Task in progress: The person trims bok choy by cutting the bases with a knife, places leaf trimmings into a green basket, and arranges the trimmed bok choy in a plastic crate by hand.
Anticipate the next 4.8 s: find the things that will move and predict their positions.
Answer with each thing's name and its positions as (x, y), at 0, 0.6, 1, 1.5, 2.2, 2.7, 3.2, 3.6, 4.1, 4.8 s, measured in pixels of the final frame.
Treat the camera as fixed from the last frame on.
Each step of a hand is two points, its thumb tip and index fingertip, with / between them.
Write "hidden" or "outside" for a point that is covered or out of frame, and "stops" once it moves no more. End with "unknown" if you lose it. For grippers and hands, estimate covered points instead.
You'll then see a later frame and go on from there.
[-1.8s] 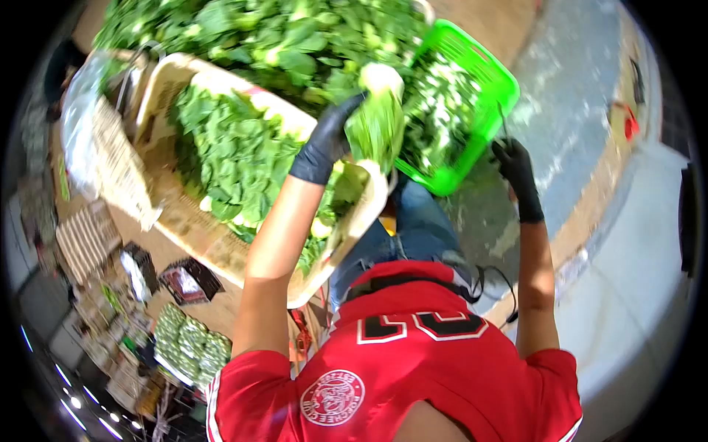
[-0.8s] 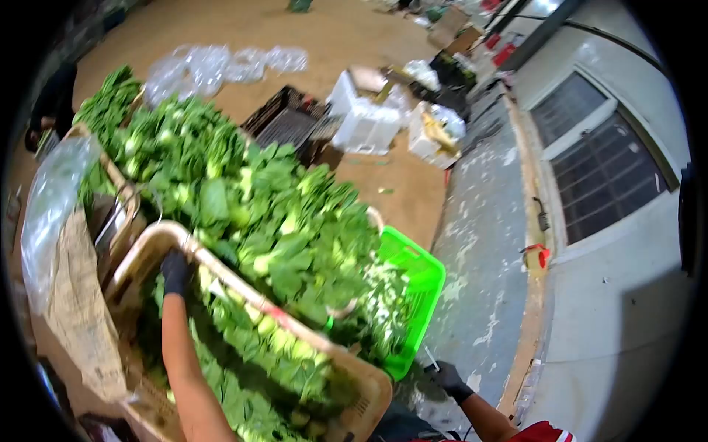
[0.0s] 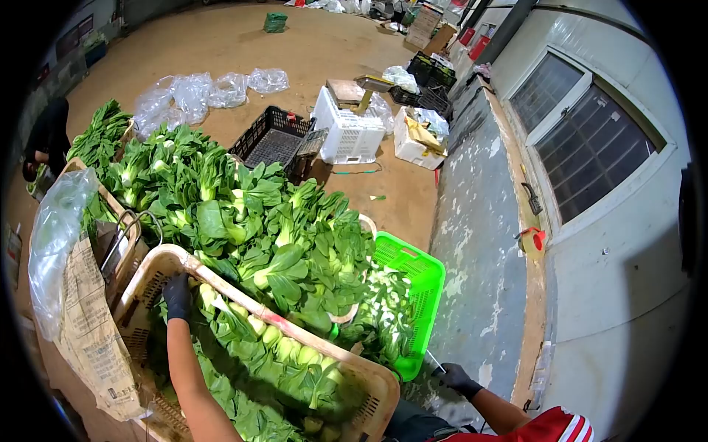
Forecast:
knife with steel blade: (436, 362) (385, 354) (443, 367) (455, 343) (476, 300) (463, 311) (451, 301) (444, 341) (421, 393) (448, 363)
bok choy head: (183, 304) (309, 397) (421, 368) (469, 353) (462, 369) (452, 357) (389, 320) hidden hidden hidden
bok choy head: hidden hidden hidden hidden hidden hidden hidden hidden (164, 310) (441, 357)
left hand: (193, 288)/(186, 277) (307, 406)/(255, 362) (441, 379)/(413, 355) (477, 366)/(463, 340) (464, 345)/(459, 344) (447, 338)/(436, 330) (364, 315)/(366, 303) (212, 313)/(213, 302) (185, 303)/(178, 288) (450, 368)/(433, 343)
right hand: (434, 374)/(437, 376) (383, 385)/(372, 355) (435, 385)/(437, 355) (457, 346)/(460, 349) (475, 328)/(468, 324) (461, 340)/(451, 329) (444, 322)/(436, 325) (438, 350)/(433, 357) (417, 388)/(418, 398) (459, 359)/(465, 353)

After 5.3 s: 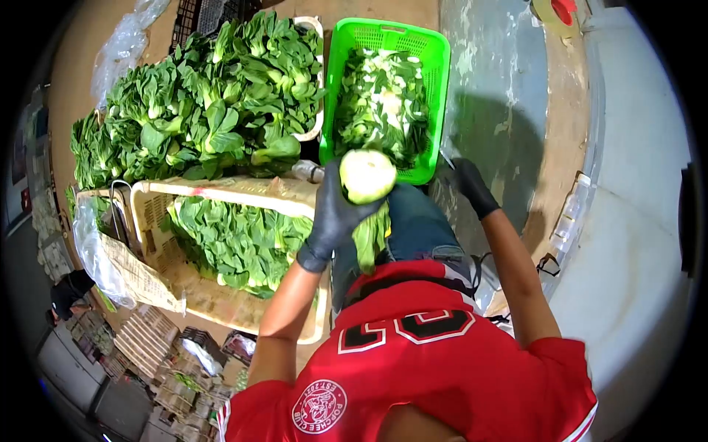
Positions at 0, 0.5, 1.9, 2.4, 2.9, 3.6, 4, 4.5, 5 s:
knife with steel blade: (447, 159) (415, 137) (400, 198) (405, 191) (408, 175) (397, 219) (387, 254) (414, 158) (409, 188)
bok choy head: (368, 190) (395, 179) (340, 194) (356, 200) (364, 213) (424, 319) (349, 204) (382, 193) (392, 164)
left hand: (388, 197)/(353, 157) (370, 163)/(372, 139) (352, 211)/(330, 168) (362, 221)/(347, 179) (379, 232)/(361, 179) (418, 384)/(412, 358) (381, 228)/(331, 171) (399, 207)/(377, 169) (408, 193)/(380, 142)
right hand: (435, 168)/(440, 166) (409, 190)/(408, 133) (424, 207)/(435, 200) (429, 198)/(440, 193) (417, 200)/(430, 200) (465, 211)/(470, 203) (410, 272)/(436, 237) (425, 176)/(434, 169) (423, 215)/(443, 185)

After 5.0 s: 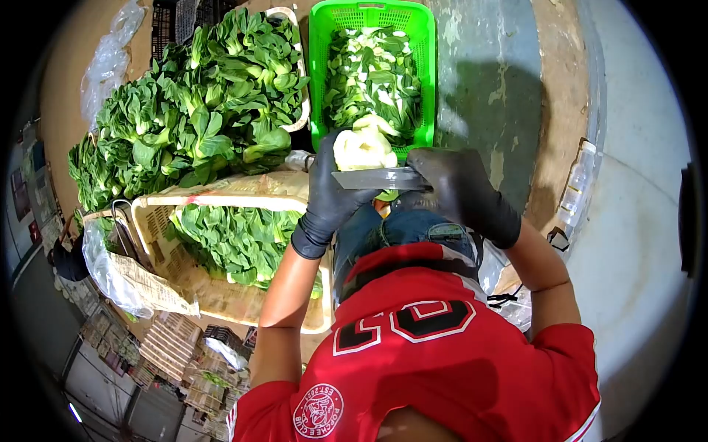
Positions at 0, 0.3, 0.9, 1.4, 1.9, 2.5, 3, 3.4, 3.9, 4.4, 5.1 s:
knife with steel blade: (382, 179) (378, 171) (406, 102) (376, 186) (345, 179) (353, 100) (417, 124) (373, 178) (408, 137) (362, 86) (302, 151)
bok choy head: hidden hidden hidden (201, 196) (188, 213) (332, 181) (387, 163) (359, 160) (372, 183) (336, 208) (304, 224)
left hand: (386, 183)/(348, 132) (393, 187)/(359, 142) (275, 200)/(252, 186) (202, 189)/(195, 183) (195, 211)/(181, 204) (304, 197)/(266, 150) (407, 189)/(374, 132) (376, 189)/(340, 149) (378, 193)/(350, 135) (314, 163)/(336, 154) (303, 214)/(307, 169)
right hand: (400, 206)/(419, 171) (401, 181)/(417, 161) (407, 134)/(411, 132) (377, 206)/(379, 197) (356, 204)/(360, 196) (349, 186)/(334, 122) (420, 168)/(432, 136) (401, 188)/(415, 176) (394, 178)/(383, 122) (371, 124)/(363, 116) (311, 195)/(295, 170)

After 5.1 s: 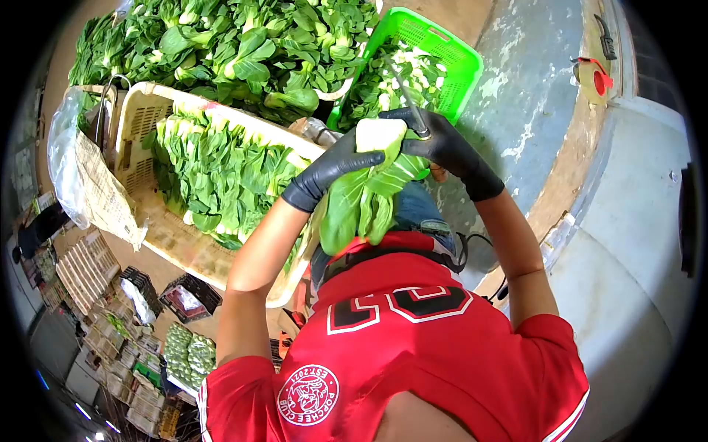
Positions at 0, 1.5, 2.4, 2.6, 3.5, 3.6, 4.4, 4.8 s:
knife with steel blade: (409, 107) (386, 157) (480, 139) (471, 133) (424, 106) (414, 106) (403, 122) (431, 152)
bok choy head: hidden (209, 135) (425, 150) (427, 159) hidden hidden hidden hidden
bok choy head: hidden hidden hidden hidden hidden (233, 140) (384, 156) (429, 146)
left hand: (388, 159)/(394, 126) (220, 140)/(199, 123) (445, 168)/(425, 123) (442, 151)/(425, 118) (227, 128)/(208, 116) (238, 132)/(228, 121) (399, 181)/(389, 133) (429, 171)/(431, 133)
right hand: (396, 147)/(387, 120) (383, 178)/(393, 178) (460, 160)/(464, 145) (446, 151)/(458, 130) (423, 123)/(428, 116) (413, 124)/(415, 123) (409, 168)/(416, 127) (453, 164)/(467, 159)

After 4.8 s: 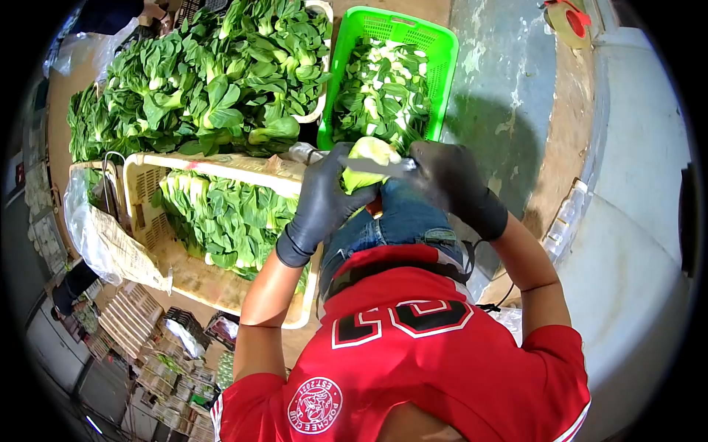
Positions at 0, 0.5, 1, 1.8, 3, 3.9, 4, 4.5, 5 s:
knife with steel blade: (378, 168) (397, 124) (369, 120) (408, 95) (328, 187) (379, 125) (382, 121) (402, 99) (380, 144)
bok choy head: (368, 166) (368, 176) (349, 176) hidden hidden hidden hidden hidden hidden
bok choy head: hidden hidden hidden (237, 181) (328, 187) (334, 215) (319, 193) hidden hidden
bok choy head: hidden hidden hidden hidden hidden hidden hidden (220, 209) (247, 193)
left hand: (375, 191)/(366, 152) (385, 186)/(373, 144) (347, 162)/(340, 131) (238, 168)/(229, 166) (350, 200)/(325, 163) (328, 162)/(342, 150) (286, 147)/(311, 142) (149, 196)/(145, 192) (258, 192)/(238, 184)
right hand: (406, 174)/(421, 164) (398, 169)/(393, 144) (360, 153)/(368, 132) (408, 116)/(419, 103) (372, 190)/(383, 179) (399, 135)/(391, 118) (407, 120)/(405, 104) (403, 120)/(415, 127) (381, 165)/(384, 166)

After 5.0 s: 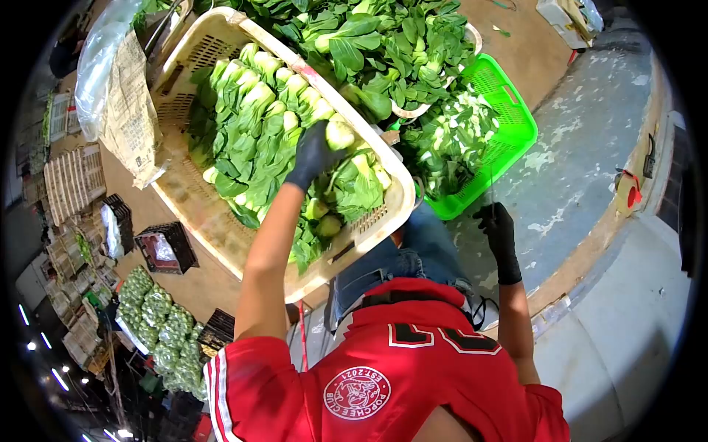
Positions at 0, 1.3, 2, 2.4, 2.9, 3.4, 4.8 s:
knife with steel blade: (492, 193) hidden (485, 193) (473, 192) (466, 218) (513, 197) (543, 170)
bok choy head: (335, 141) (453, 121) hidden hidden hidden hidden hidden
bok choy head: hidden hidden (358, 157) (355, 174) (475, 195) (513, 213) (499, 200)
left hand: (347, 149)/(329, 126) (409, 59)/(423, 66) (372, 146)/(368, 138) (364, 181)/(345, 149) (482, 232)/(469, 164) (518, 234)/(512, 182) (506, 182)/(505, 181)
right hand: (483, 210)/(481, 210) (504, 205)/(502, 203) (472, 209)/(470, 207) (463, 208)/(466, 209) (496, 221)/(497, 218) (505, 220)/(506, 217) (534, 189)/(526, 189)

